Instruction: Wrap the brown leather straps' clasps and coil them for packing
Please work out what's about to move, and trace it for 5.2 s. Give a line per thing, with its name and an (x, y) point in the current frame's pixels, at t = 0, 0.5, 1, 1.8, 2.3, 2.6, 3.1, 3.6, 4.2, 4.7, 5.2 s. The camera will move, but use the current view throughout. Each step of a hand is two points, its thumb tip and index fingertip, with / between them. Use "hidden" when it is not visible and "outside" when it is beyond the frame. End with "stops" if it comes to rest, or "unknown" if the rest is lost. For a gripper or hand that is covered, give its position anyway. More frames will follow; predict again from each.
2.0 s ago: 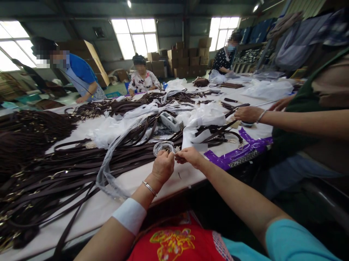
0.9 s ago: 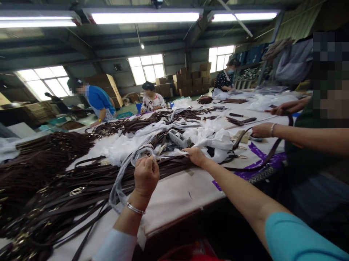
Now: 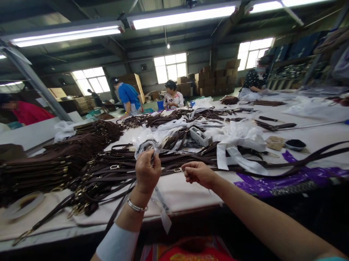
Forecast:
coiled brown strap in translucent sleeve: (147, 149) (140, 154) (132, 156) (133, 157) (135, 158) (132, 158) (131, 160) (130, 163) (146, 164) (158, 169) (158, 166)
left hand: (157, 156)/(156, 152) (150, 160)/(150, 156) (142, 163)/(141, 159) (143, 163)/(143, 158) (141, 162)/(140, 158) (136, 162)/(135, 159) (137, 163)/(135, 160) (139, 163)/(139, 161) (145, 162)/(144, 162) (154, 165)/(152, 165) (157, 164)/(155, 164)
right hand: (184, 171)/(182, 169) (175, 161)/(171, 158) (176, 163)/(177, 165) (156, 180)/(157, 175) (149, 176)/(145, 163) (153, 179)/(153, 180) (168, 175)/(170, 179) (178, 176)/(176, 177) (182, 184)/(179, 183) (176, 189)/(173, 188) (185, 163)/(181, 160)

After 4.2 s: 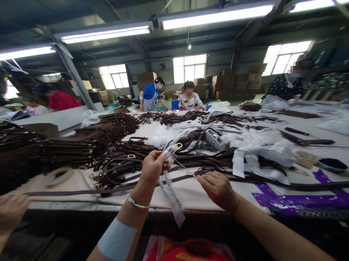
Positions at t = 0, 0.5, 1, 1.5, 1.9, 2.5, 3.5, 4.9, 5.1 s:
coiled brown strap in translucent sleeve: (167, 156) (177, 163) (180, 159) (187, 167) (188, 173) (195, 183) (181, 164) (120, 200) (98, 191)
left hand: (168, 153)/(166, 154) (176, 157)/(173, 157) (180, 157)/(176, 158) (191, 164)/(186, 164) (191, 169)/(187, 170) (191, 187)/(195, 189) (186, 178)/(192, 182) (118, 203)/(122, 195) (104, 196)/(108, 186)
right hand: (201, 182)/(196, 179) (191, 186)/(188, 184) (207, 161)/(202, 157) (191, 170)/(182, 159) unknown

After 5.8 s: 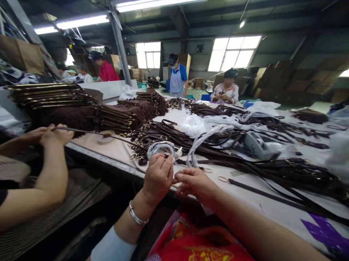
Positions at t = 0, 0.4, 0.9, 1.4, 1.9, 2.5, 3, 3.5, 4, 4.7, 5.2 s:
coiled brown strap in translucent sleeve: (162, 152) (172, 155) (187, 163) (190, 169) (191, 172) (191, 177) (193, 178) (183, 161) (185, 165) (189, 169) (188, 169)
left hand: (172, 165)/(174, 156) (178, 163)/(179, 156) (184, 162)/(184, 159) (191, 170)/(190, 166) (192, 175)/(192, 170) (191, 174)/(190, 177) (194, 177)/(194, 188) (191, 175)/(191, 165) (188, 171)/(186, 168) (191, 169)/(190, 169) (190, 171)/(190, 168)
right hand: (176, 175)/(176, 180) (189, 175)/(190, 181) (187, 168)/(190, 175) (188, 172)/(189, 173) (187, 172)/(189, 176) (190, 171)/(192, 165) (196, 178)/(191, 161) (208, 163)/(202, 160) (197, 169)/(194, 173) (191, 173)/(187, 173) (194, 173)/(193, 176)

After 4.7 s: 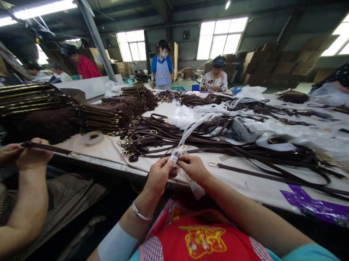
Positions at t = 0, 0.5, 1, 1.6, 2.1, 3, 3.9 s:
coiled brown strap in translucent sleeve: (174, 159) (174, 159) (165, 148) (192, 149) (204, 155) (203, 159) (198, 155)
left hand: (175, 159)/(176, 159) (176, 161)/(176, 158) (172, 162)/(172, 153) (194, 163)/(199, 164) (210, 160)/(207, 158) (205, 156)/(203, 158) (200, 156)/(198, 157)
right hand: (176, 162)/(174, 163) (180, 162)/(180, 165) (184, 167)/(183, 168) (218, 178)/(220, 182) (230, 172)/(231, 180) (221, 173)/(217, 162) (220, 166)/(220, 171)

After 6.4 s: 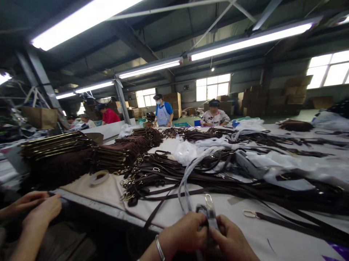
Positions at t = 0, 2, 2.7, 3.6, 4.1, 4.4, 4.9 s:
coiled brown strap in translucent sleeve: (204, 216) (178, 141) hidden hidden hidden hidden hidden
bare brown leather strap with gold clasps: hidden hidden (210, 160) (234, 192) (249, 208) (245, 178) (221, 169)
left hand: (207, 231)/(213, 235) (180, 144)/(180, 140) (212, 168)/(212, 166) unknown
right hand: (209, 227)/(210, 230) (232, 218)/(228, 205) (236, 229)/(235, 234) (229, 165)/(230, 167) (230, 159)/(234, 161) (229, 141)/(230, 142) (223, 146)/(223, 146)

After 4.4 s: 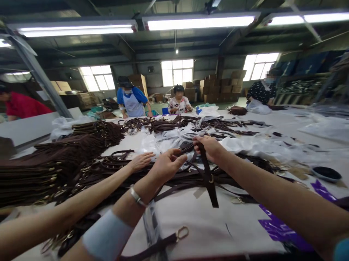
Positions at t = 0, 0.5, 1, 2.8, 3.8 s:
bare brown leather strap with gold clasps: (208, 174) (187, 163) (176, 151) (164, 192) (164, 192)
long brown strap in translucent sleeve: hidden (183, 135) (179, 126) hidden outside
left hand: (184, 158)/(181, 158) (181, 171)/(179, 170) (170, 155)/(169, 154) outside outside
right hand: (193, 138)/(193, 140) (187, 139)/(187, 139) (182, 129)/(183, 130) unknown

